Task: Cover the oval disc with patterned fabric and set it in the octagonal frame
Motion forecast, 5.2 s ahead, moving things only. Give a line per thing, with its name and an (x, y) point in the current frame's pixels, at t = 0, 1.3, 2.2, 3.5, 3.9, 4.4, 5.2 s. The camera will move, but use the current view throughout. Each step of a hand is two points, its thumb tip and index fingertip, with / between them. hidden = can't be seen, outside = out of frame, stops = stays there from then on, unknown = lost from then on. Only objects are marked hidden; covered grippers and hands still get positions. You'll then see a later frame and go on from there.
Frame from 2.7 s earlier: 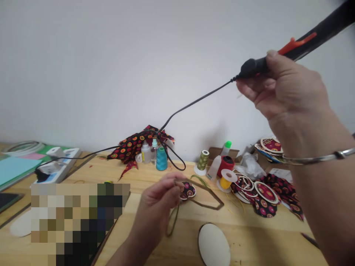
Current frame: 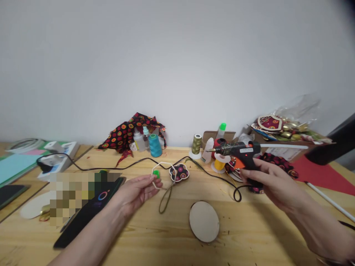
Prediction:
black and orange hot glue gun: hidden (230, 166) (234, 164) (234, 167) (227, 170) (224, 171) (221, 172)
thin octagonal wooden frame: (164, 176) (198, 171) (202, 173) (207, 192) (208, 206) (208, 200) (207, 201)
left hand: (154, 179)/(157, 176) (192, 174)/(190, 176) (195, 175)/(194, 178) (197, 176)/(200, 179) (205, 182)/(205, 188) (199, 178)/(203, 184) (205, 184)/(206, 189)

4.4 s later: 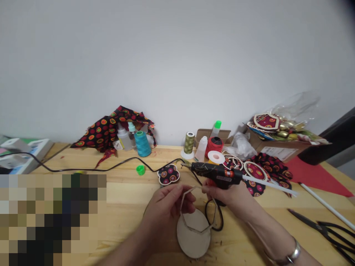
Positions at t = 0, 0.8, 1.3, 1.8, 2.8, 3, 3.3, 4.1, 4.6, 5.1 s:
black and orange hot glue gun: (218, 174) (214, 176) (217, 173) (215, 176) (216, 176) (226, 174) (233, 180) (226, 186) stops
thin octagonal wooden frame: (199, 210) (197, 211) (192, 200) (194, 208) (193, 209) (188, 203) (186, 200) (186, 203) stops
left hand: (188, 185)/(193, 191) (196, 191)/(197, 196) (185, 181)/(188, 184) (193, 188)/(191, 195) (192, 187)/(193, 187) (185, 182)/(188, 182) (183, 180)/(185, 181) (185, 181)/(186, 183) stops
right hand: (203, 188)/(205, 190) (202, 188)/(203, 188) (202, 184)/(203, 184) (201, 190)/(202, 188) (201, 189)/(202, 187) (210, 181)/(209, 180) (217, 191)/(222, 192) (213, 193)/(227, 198) stops

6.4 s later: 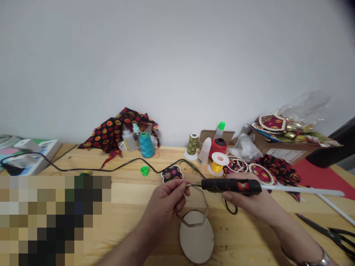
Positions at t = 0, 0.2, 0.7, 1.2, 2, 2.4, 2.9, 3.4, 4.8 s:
right hand: (218, 193)/(235, 200) (218, 193)/(236, 199) (217, 192)/(237, 198) (218, 193)/(235, 199) (217, 193)/(237, 201) (217, 193)/(236, 201) (218, 193)/(235, 201) (220, 192)/(237, 200) (215, 195)/(226, 203)

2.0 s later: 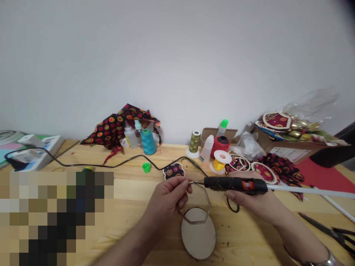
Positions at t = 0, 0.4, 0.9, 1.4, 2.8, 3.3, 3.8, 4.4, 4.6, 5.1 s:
right hand: (220, 190)/(240, 198) (220, 190)/(239, 198) (220, 191)/(238, 199) (222, 189)/(240, 197) (218, 193)/(229, 201) (217, 193)/(228, 201) (218, 194)/(233, 202) stops

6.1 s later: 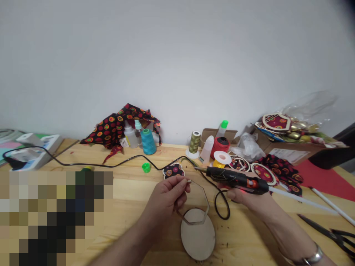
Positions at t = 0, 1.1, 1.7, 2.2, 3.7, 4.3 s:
black and orange hot glue gun: (237, 181) (232, 184) (233, 185) (232, 186) (232, 187) (236, 184)
right hand: (221, 190)/(221, 187) (217, 196)/(225, 194) (217, 194)/(223, 197) (216, 195)/(228, 199) (216, 196)/(227, 202) (218, 193)/(228, 198)

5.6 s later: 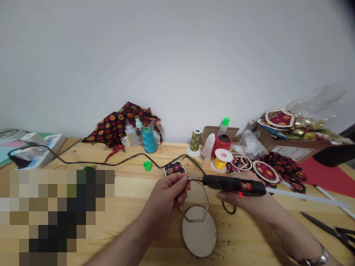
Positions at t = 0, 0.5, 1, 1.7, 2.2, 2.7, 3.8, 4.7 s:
black and orange hot glue gun: (234, 185) (234, 184) (234, 182) (233, 182) (233, 182) (233, 182) (233, 181) (214, 188)
thin octagonal wooden frame: (192, 200) (192, 200) (192, 200) (192, 201) (192, 201) (192, 201) (193, 201) (186, 191)
left hand: (192, 177)/(190, 184) (191, 176)/(190, 183) (192, 177)/(190, 185) (191, 176)/(190, 183) (191, 176)/(190, 184) (191, 176)/(190, 184) (192, 176)/(190, 183) (184, 171)/(183, 177)
right hand: (217, 193)/(229, 199) (219, 196)/(228, 195) (218, 191)/(231, 193) (217, 190)/(232, 194) (217, 191)/(230, 195) (216, 190)/(226, 194) (218, 190)/(226, 192) (224, 190)/(216, 186)

